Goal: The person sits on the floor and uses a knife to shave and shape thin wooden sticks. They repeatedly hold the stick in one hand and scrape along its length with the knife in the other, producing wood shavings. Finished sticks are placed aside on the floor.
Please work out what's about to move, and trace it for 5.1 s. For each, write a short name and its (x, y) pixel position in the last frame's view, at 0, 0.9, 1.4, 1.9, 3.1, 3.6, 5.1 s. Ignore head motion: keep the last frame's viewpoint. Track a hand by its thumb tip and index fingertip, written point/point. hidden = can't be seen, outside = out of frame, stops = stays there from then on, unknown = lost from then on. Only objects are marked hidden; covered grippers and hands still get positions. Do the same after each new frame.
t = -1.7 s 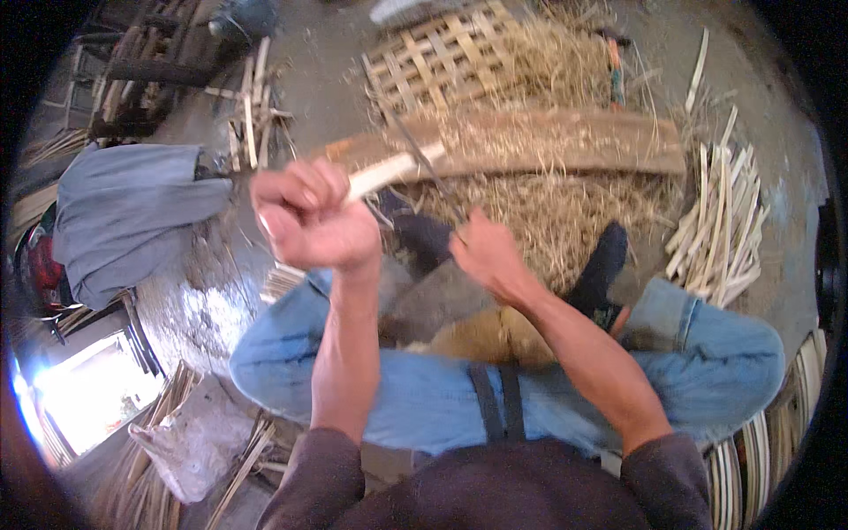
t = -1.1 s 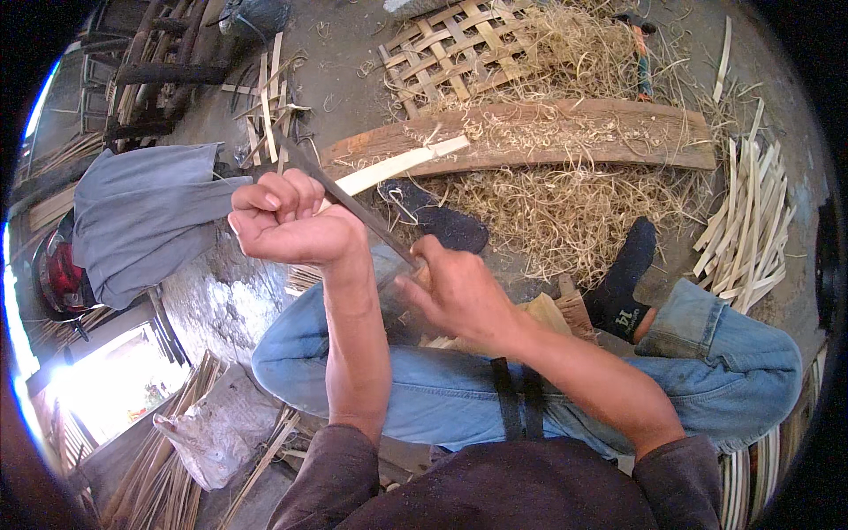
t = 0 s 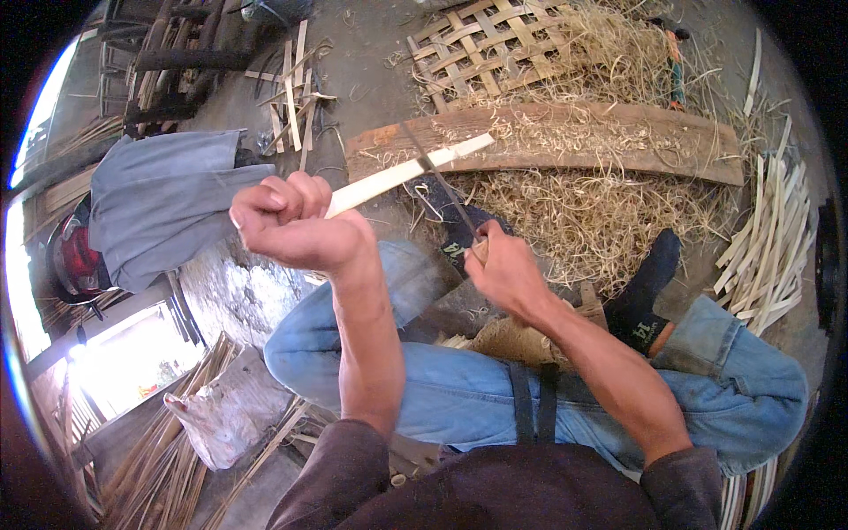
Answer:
pale flat bamboo strip: (390, 178) (408, 168) (417, 167) (420, 159) (421, 170) (419, 169) (509, 132)
long knife with wooden handle: (447, 189) (467, 174) (458, 183) (429, 188) (461, 181) (527, 171) (488, 139)
left hand: (233, 196)/(279, 202) (266, 199)/(308, 185) (280, 187)/(312, 190) (269, 185)/(304, 189) (276, 180)/(302, 177) (309, 175)/(314, 162) (370, 25)/(420, 46)
right hand: (466, 255)/(480, 239) (487, 240)/(504, 229) (495, 231)/(511, 223) (479, 239)/(493, 230) (475, 248)/(498, 235) (524, 225)/(543, 219) (507, 204)/(524, 207)

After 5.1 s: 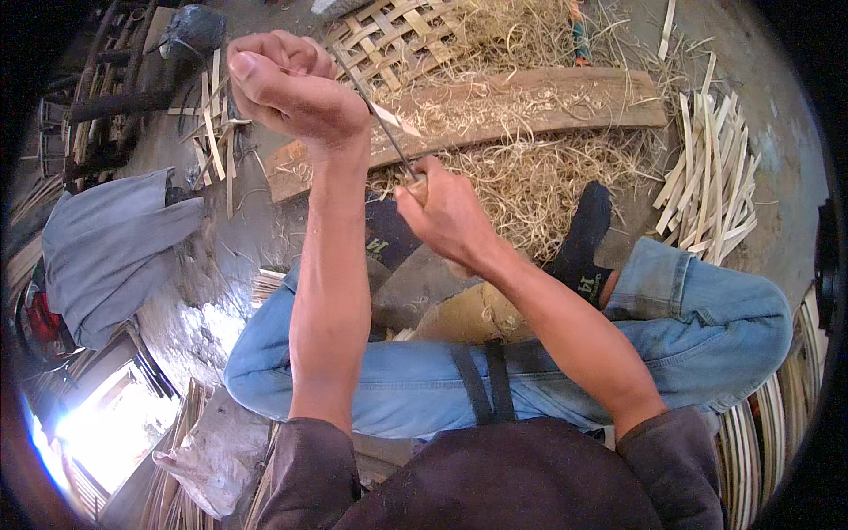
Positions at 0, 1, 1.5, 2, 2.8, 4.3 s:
pale flat bamboo strip: (375, 110) (361, 100) (354, 102) (352, 109) (344, 112) (330, 127)
long knife with wooden handle: (384, 129) (360, 134) (371, 134) (394, 142) (421, 146) (389, 145)
left hand: (230, 46)/(285, 53) (217, 47)/(270, 54) (208, 56)/(263, 64) (200, 72)/(251, 79) (192, 94)/(233, 101) (180, 137)/(225, 139)
right hand: (413, 187)/(433, 187) (402, 189)/(420, 181) (407, 194)/(421, 184) (407, 193)/(417, 185) (427, 209)/(436, 213) (409, 206)/(423, 195)

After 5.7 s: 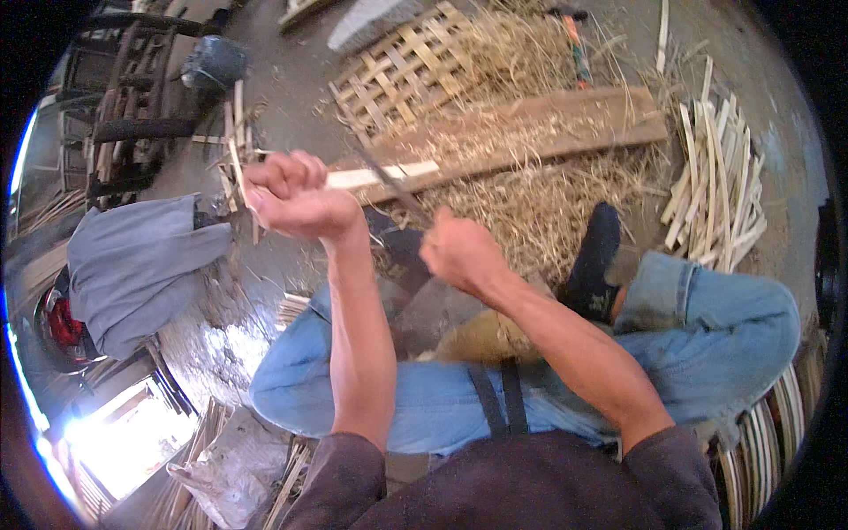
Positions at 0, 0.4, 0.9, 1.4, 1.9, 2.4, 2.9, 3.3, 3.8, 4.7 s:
pale flat bamboo strip: (355, 178) (350, 177) (362, 178) (363, 182) (338, 178) (336, 193) (340, 194) (339, 200) (340, 194) (345, 179)
long knife with wooden handle: (395, 187) (375, 200) (407, 180) (448, 192) (442, 190) (385, 195) (400, 194) (398, 196) (319, 254) (418, 188)
left hand: (243, 183)/(281, 192) (244, 179)/(286, 187) (253, 184)/(288, 191) (250, 183)/(285, 192) (221, 194)/(260, 188) (225, 226)/(235, 213) (229, 228)/(242, 218) (238, 236)/(246, 225) (243, 235)/(250, 225) (231, 203)/(243, 199)
right hand: (428, 241)/(441, 228) (424, 244)/(439, 228) (436, 239)/(452, 225) (464, 238)/(477, 231) (457, 242)/(471, 231) (427, 266)/(438, 241) (426, 263)/(435, 242) (419, 262)/(433, 241) (373, 319)/(387, 282) (443, 244)/(455, 232)

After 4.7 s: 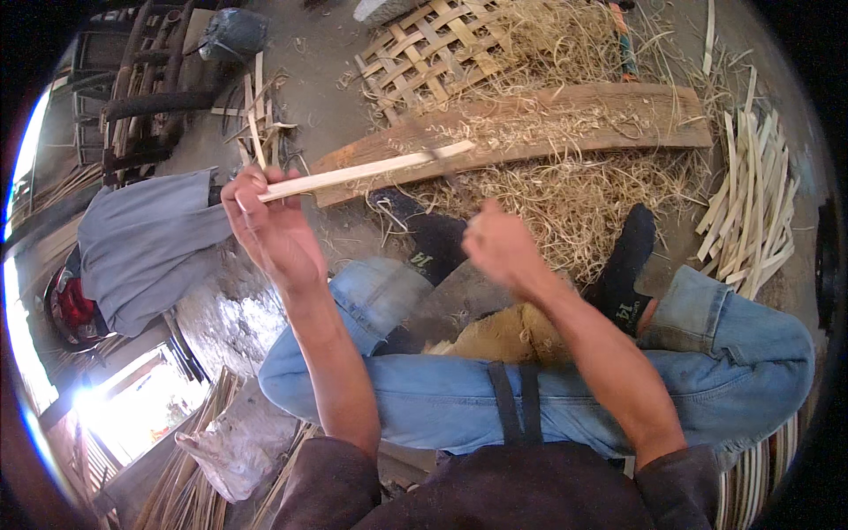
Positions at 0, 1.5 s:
pale flat bamboo strip: (368, 168) (370, 188)
left hand: (239, 195)/(254, 189) (242, 212)/(261, 211)

